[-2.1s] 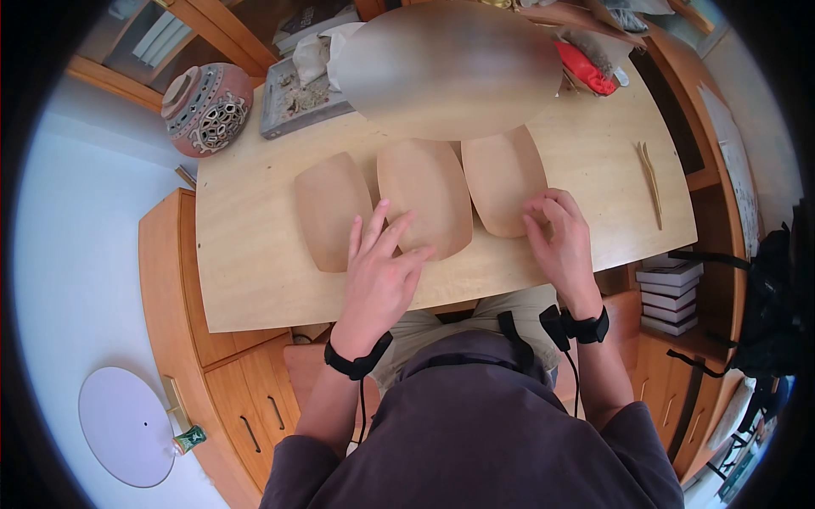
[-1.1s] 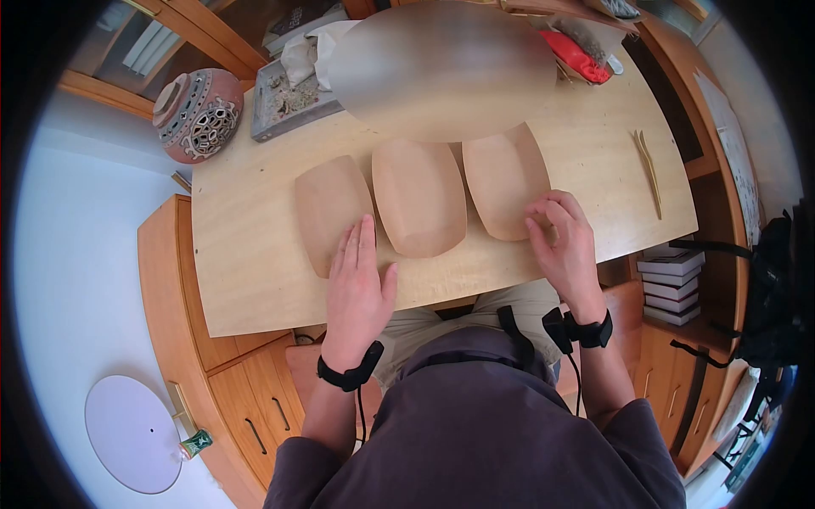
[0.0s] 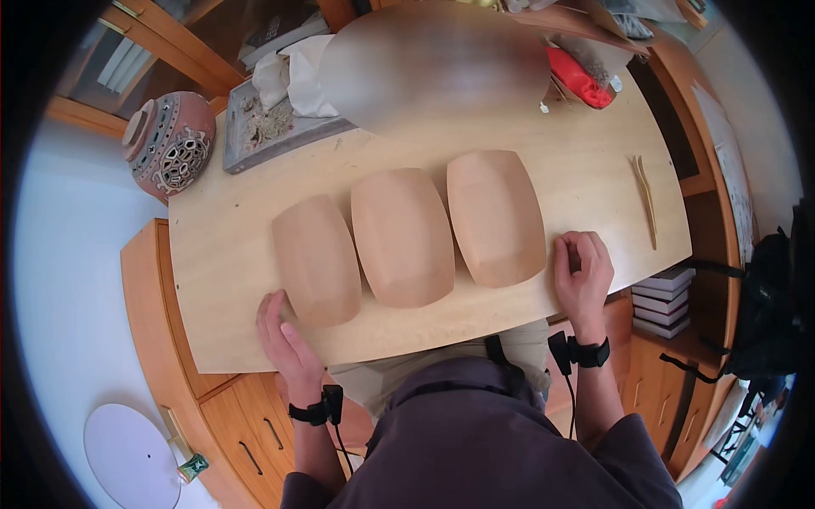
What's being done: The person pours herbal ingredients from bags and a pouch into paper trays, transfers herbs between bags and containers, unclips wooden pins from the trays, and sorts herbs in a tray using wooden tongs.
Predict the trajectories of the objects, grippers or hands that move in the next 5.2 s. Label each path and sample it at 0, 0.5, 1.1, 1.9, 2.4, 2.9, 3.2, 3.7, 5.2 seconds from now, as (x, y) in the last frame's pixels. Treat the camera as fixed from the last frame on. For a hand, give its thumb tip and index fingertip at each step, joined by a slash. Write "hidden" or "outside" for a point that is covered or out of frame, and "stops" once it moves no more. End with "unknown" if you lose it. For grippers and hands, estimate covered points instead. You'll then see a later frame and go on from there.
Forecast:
translucent bag of small diced herbs: (590, 57) (590, 57) (590, 57) (590, 57) (590, 57) (597, 62) (595, 62) (577, 77) (470, 336)
left hand: (283, 321)/(278, 295) (283, 319)/(282, 298) (284, 320)/(283, 301) (283, 324)/(283, 305) (285, 321)/(285, 304) (283, 319)/(287, 306) (281, 320)/(289, 308) (279, 319)/(290, 309) (386, 348)/(389, 334)
right hand: (563, 243)/(566, 243) (566, 244)/(569, 243) (566, 245)/(570, 245) (567, 249)/(569, 252) (568, 246)/(570, 247) (614, 75)/(617, 75) (609, 66)/(604, 78) (600, 108)/(593, 126) (501, 339)/(514, 249)

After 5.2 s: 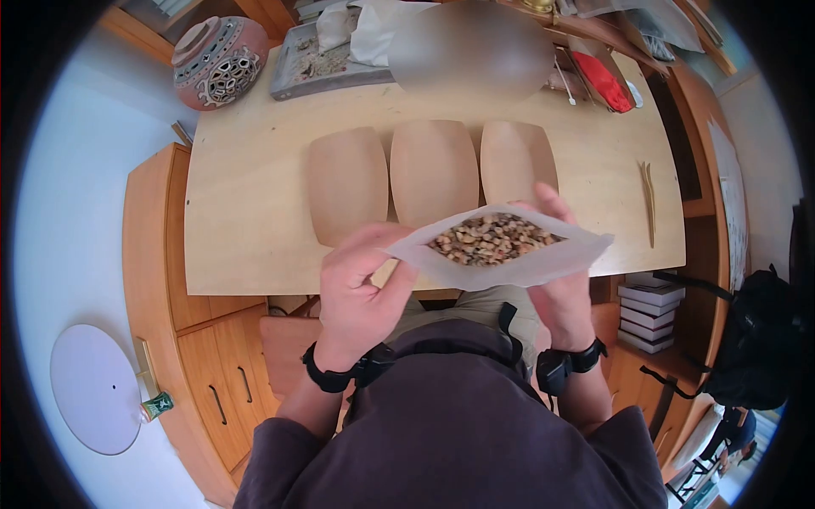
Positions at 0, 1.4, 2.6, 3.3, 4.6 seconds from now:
translucent bag of small diced herbs: (499, 246) (543, 154) (502, 186) (406, 173) (462, 33)
left hand: (414, 254)/(421, 238) (428, 279)/(436, 272) (447, 280)/(447, 242) (398, 223)/(399, 217) (466, 43)/(436, 26)
right hand: (524, 257)/(539, 190) (557, 179)/(579, 139) (532, 217)/(550, 176) (588, 217)/(587, 212) (576, 222)/(578, 219)

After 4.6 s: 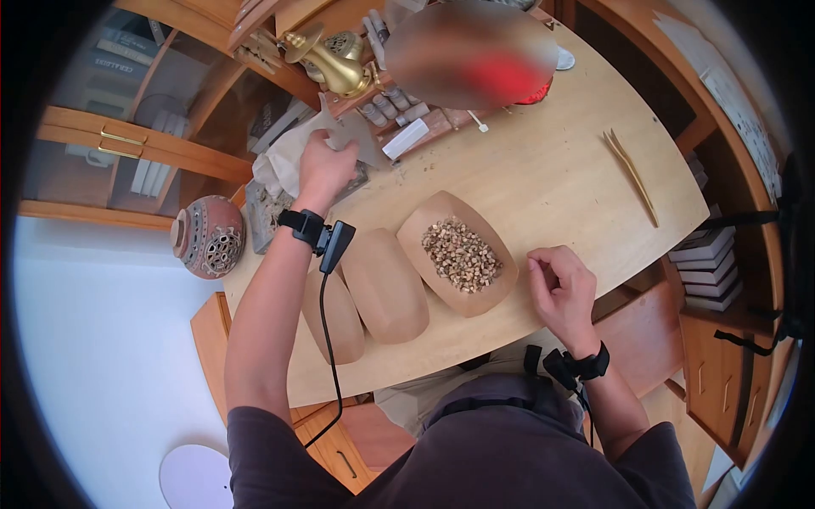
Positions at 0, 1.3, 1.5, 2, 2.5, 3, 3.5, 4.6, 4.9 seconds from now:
brown paper tray: (457, 253) (474, 237) (474, 235) (458, 246) (458, 246) (458, 246) (458, 246) (243, 13) outside
left hand: (356, 143)/(331, 137) (324, 353)/(308, 338) (324, 355)/(310, 339) (326, 357)/(311, 342) (325, 358)/(315, 343) stops
right hand: (536, 263)/(535, 259) (530, 258)/(527, 256) (526, 258)/(526, 257) (468, 273)/(463, 264) (461, 265)/(447, 242) (455, 261)/(444, 222) (506, 245)/(506, 213) outside outside

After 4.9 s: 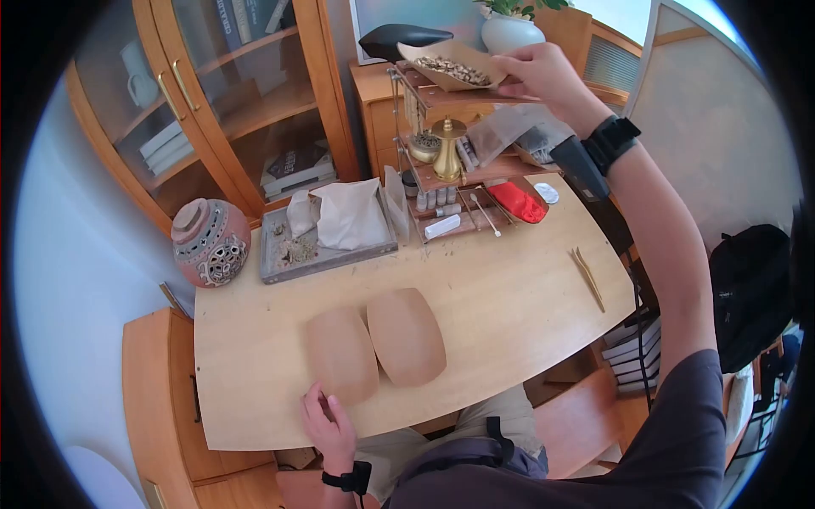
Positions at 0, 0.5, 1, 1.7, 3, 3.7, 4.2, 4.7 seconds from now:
translucent bag of sliced herbs: (499, 131) (499, 131) (501, 133) (521, 299) (396, 333) (370, 334) (380, 338) (408, 342)
left hand: (330, 398)/(319, 384) (332, 398)/(320, 384) (330, 398)/(318, 384) (351, 395)/(324, 374) (415, 411)/(415, 393) (415, 412)/(417, 396) (416, 415)/(420, 400) (427, 406)/(419, 381)
right hand: (491, 59)/(493, 67) (552, 155)/(551, 163) (494, 156)/(494, 167) (525, 342)/(531, 343) (432, 321)/(435, 312) (412, 308)/(412, 302) (427, 306)/(428, 304) (465, 325)/(456, 325)

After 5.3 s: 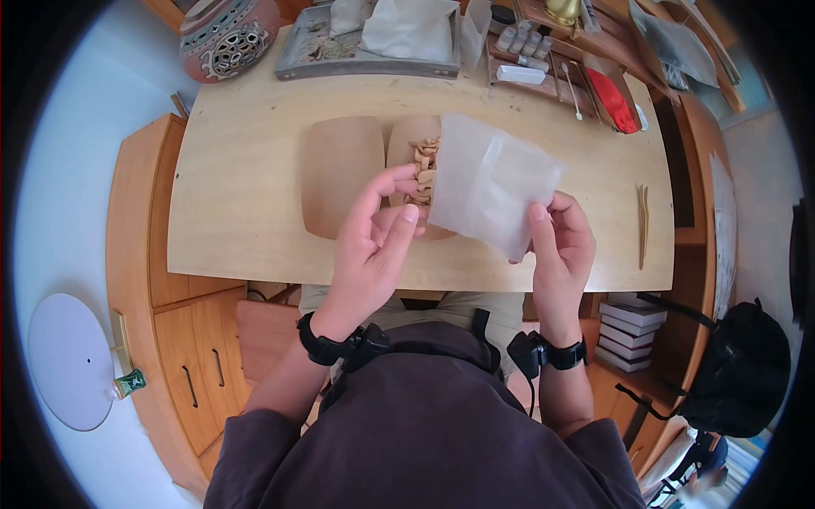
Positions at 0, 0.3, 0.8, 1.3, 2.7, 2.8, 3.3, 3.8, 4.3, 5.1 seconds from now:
brown paper tray: (344, 177) (344, 177) (344, 177) (344, 177) (344, 177) (344, 177) (344, 177) (344, 177) (344, 177) (425, 207)
brown paper tray: (427, 177) (427, 177) (427, 177) (427, 177) (427, 177) (427, 177) (427, 177) (427, 177) (427, 177) (460, 155)
translucent bag of sliced herbs: (492, 183) (456, 157) (461, 160) (420, 129) (474, 33) (475, 34) (464, 37) (463, 29) stops
left hand: (413, 209)/(410, 169) (399, 214)/(391, 174) (415, 225)/(411, 186) (415, 150)/(409, 138) (485, 22)/outside (486, 25)/(474, 1) (477, 34)/(463, 7) (445, 75)/(437, 40) (313, 218)/(299, 192) (398, 219)/(384, 174)
right hand: (536, 207)/(529, 202) (492, 180)/(492, 166) (510, 185)/(510, 172) (523, 216)/(524, 206) (527, 237)/(525, 234) (527, 237)/(525, 234) (525, 236)/(525, 235) (520, 235)/(521, 234) (473, 222)/(481, 209) (507, 206)/(503, 187)

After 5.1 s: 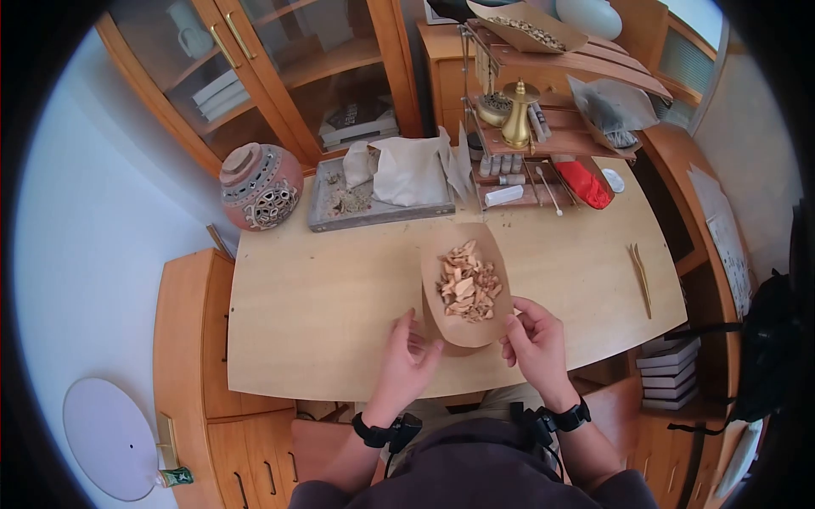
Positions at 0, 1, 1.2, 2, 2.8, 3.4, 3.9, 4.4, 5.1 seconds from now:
brown paper tray: (448, 328) (463, 300) stops
brown paper tray: (466, 284) (409, 305) (404, 308) (395, 303) (395, 309) (410, 320) (412, 320) (415, 317) (407, 313)
left hand: (429, 342)/(412, 308) (414, 362)/(417, 336) (412, 363)/(415, 338) (403, 352)/(408, 336) (400, 363)/(398, 335) (411, 378)/(406, 344) (412, 378)/(406, 343) (414, 371)/(411, 340) (406, 370)/(402, 342)
right hand: (508, 315)/(503, 300) (441, 316)/(443, 305) (438, 310)/(437, 306) (410, 313)/(404, 299) (470, 297)/(473, 286) (441, 328)/(439, 303) (446, 326)/(447, 310) (433, 316)/(435, 312) (432, 318)/(436, 307)

